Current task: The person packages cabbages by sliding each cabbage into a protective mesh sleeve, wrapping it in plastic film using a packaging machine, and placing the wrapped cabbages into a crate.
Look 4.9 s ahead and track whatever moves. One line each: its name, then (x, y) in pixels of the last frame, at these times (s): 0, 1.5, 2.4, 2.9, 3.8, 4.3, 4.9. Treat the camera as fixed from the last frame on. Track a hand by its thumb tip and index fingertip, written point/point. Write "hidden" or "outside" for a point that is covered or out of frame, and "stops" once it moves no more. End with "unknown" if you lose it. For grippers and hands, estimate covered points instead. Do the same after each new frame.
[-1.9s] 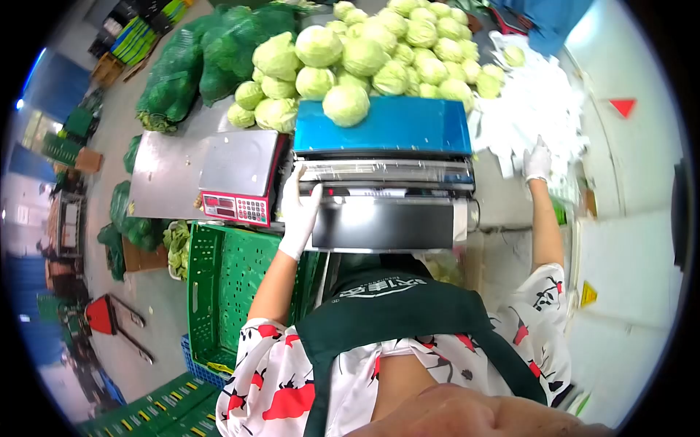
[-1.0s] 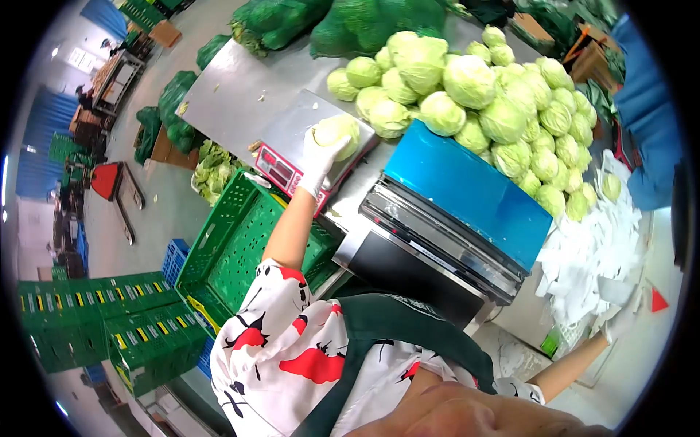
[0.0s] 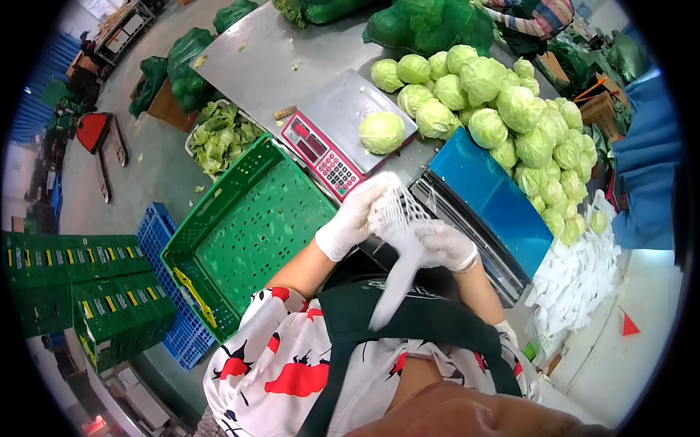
green cabbage: (382, 132) (448, 184) (520, 215) (520, 215) (444, 295) (428, 283) (419, 308)
white foam mesh sleeve: (398, 235) (446, 178) (521, 214) (521, 214) (446, 292) (429, 281) (420, 306)
clear plastic film: hidden hidden (463, 240) (494, 259) (443, 267) (427, 284) (415, 308)
left hand: (381, 179)/(395, 184) (437, 160)/(449, 157) (436, 205)/(440, 175) (476, 232)/(489, 219) (448, 288)/(439, 282) (400, 278)/(415, 268) (408, 295)/(416, 289)
right hand: (422, 240)/(407, 237) (495, 182)/(484, 174) (505, 272)/(519, 276) (545, 315)/(547, 301) (474, 291)/(455, 283) (449, 315)/(444, 310) (423, 294)/(417, 294)

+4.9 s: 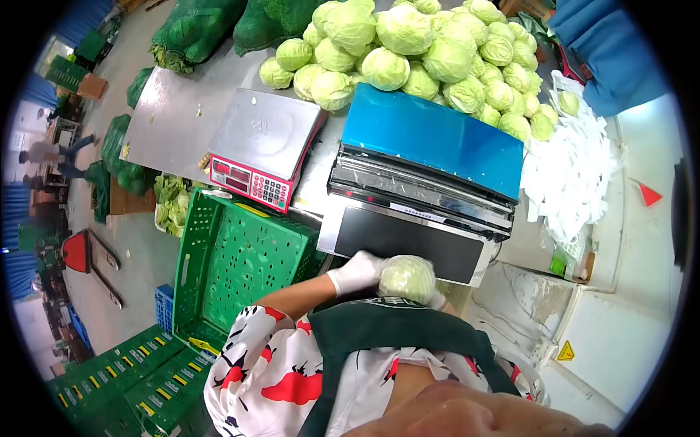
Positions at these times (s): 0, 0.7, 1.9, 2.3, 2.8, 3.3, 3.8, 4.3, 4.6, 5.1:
green cabbage: (407, 281) (284, 232) (260, 232) stops
green cabbage: (406, 29) (406, 29) (406, 29) (406, 29) (406, 29) (407, 38) (417, 145) (459, 146) (469, 143) (469, 143)
white foam mesh sleeve: (407, 279) (284, 232) (260, 232) stops
white foam mesh sleeve: hidden hidden (547, 189) (452, 214) (434, 71) (402, 28) (432, 131) (460, 136) (469, 138) (469, 138)
clear plastic film: (407, 281) (287, 233) hidden hidden hidden hidden hidden hidden hidden hidden
clear plastic film: hidden hidden hidden hidden hidden hidden hidden hidden (429, 189) (451, 203)
left hand: (386, 275)/(392, 265) (261, 215)/(288, 206) (490, 169)/(487, 144) (432, 150)/(452, 151) (392, 82)/(398, 73) (366, 40)/(372, 35) (391, 115)/(421, 109) (431, 95)/(442, 86) (365, 150)/(355, 123) (397, 197)/(403, 196)
right hand: (399, 268)/(393, 271) (537, 199)/(538, 193) (504, 156)/(504, 152) (475, 204)/(451, 204) (459, 51)/(461, 51) (423, 13)/(425, 17) (461, 107)/(453, 105) (467, 147)/(477, 137) (494, 182)/(516, 175) (507, 236)/(505, 235)

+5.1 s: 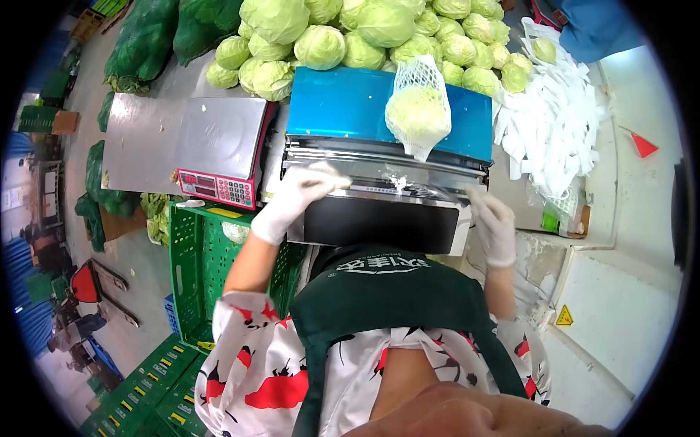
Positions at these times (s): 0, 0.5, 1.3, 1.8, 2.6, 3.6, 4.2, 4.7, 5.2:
green cabbage: (418, 115) (419, 104) (371, 236) (372, 245) (375, 258) hidden (208, 290) stops
green cabbage with loose leaf: (276, 15) (276, 15) (276, 15) (276, 15) (276, 15) (281, 10) (394, 105) stops
white foam mesh sleeve: (418, 108) (418, 100) (370, 234) (372, 245) (376, 255) hidden (208, 290) stops
white foam mesh sleeve: hidden hidden hidden hidden hidden (575, 99) (539, 187) (450, 232) (432, 185)
clear plastic film: (399, 182) (416, 119) (369, 218) (368, 245) (377, 258) hidden hidden hidden hidden
left hand: (337, 187)/(345, 184) (411, 134)/(403, 74) (348, 235)/(361, 238) (327, 249)/(332, 248) (365, 209)/(406, 228) (301, 20)/(246, 6) (390, 137)/(372, 76) (431, 175)/(424, 123) (356, 150)/(379, 139)
right hand: (474, 208)/(471, 207) (427, 140)/(437, 77) (397, 237)/(386, 246) (415, 263)/(417, 260) (479, 184)/(474, 182) (610, 104)/(623, 109) (530, 144)/(533, 122) (433, 142)/(430, 139) (418, 199)/(416, 180)

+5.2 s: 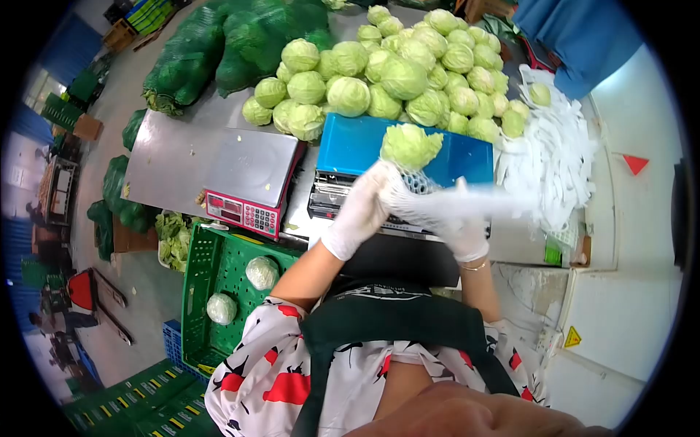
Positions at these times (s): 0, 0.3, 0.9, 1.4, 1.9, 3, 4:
green cabbage with loose leaf: (409, 146) (409, 146) (409, 146) (404, 145) (416, 157) (415, 147) (387, 263)
white foam mesh sleeve: (443, 202) (449, 218) (405, 149) (399, 149) (414, 160) (414, 149) (387, 262)
clear plastic film: hidden hidden (406, 194) (406, 194) (406, 194) (412, 168) (388, 249)
left hand: (385, 172)/(402, 165) (409, 236)/(418, 238) (370, 126)/(378, 132) (379, 129)/(397, 129) (380, 154)/(373, 131) (399, 183)/(398, 118) (373, 258)/(378, 262)
right hand: (432, 216)/(430, 201) (474, 193)/(455, 187) (442, 131)/(430, 145) (448, 125)/(438, 121) (432, 170)/(448, 158) (427, 186)/(436, 127) (407, 249)/(391, 264)

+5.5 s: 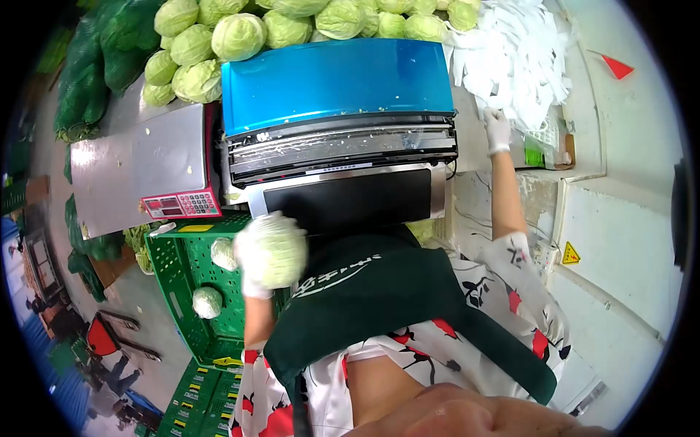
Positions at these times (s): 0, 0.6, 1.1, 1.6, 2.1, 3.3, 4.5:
green cabbage with loose leaf: (272, 251) hidden hidden hidden hidden hidden (230, 329)
white foam mesh sleeve: (272, 251) hidden hidden hidden hidden hidden (230, 329)
left hand: (238, 233)/(270, 216) (213, 246)/(202, 240) (332, 200)/(335, 194) (336, 168)/(346, 175) (336, 167)/(345, 177) (341, 176)/(345, 174) (243, 194)/(247, 187)
right hand: (483, 110)/(484, 110) (474, 123)/(479, 123) (469, 161)/(469, 159) (455, 161)/(445, 171) (448, 156)/(439, 168) stops

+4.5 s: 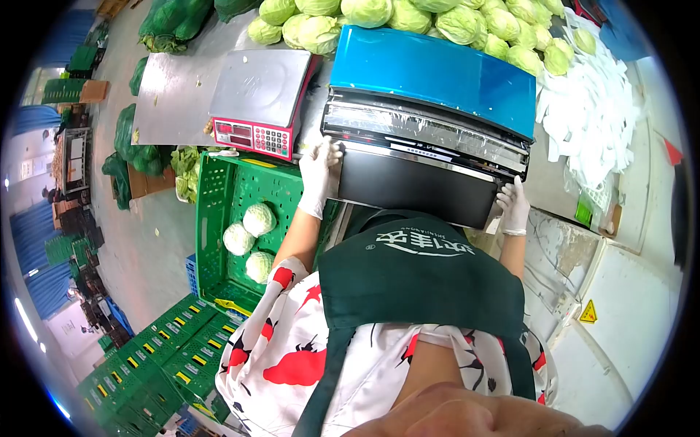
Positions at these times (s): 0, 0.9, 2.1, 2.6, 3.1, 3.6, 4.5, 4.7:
blue-lidded film wrapping machine: (427, 129) (426, 128) (443, 132) stops
left hand: (326, 143)/(331, 139) (323, 125)/(323, 131) (446, 187)/(459, 173) (465, 202)/(484, 187) (478, 204)/(494, 189) stops

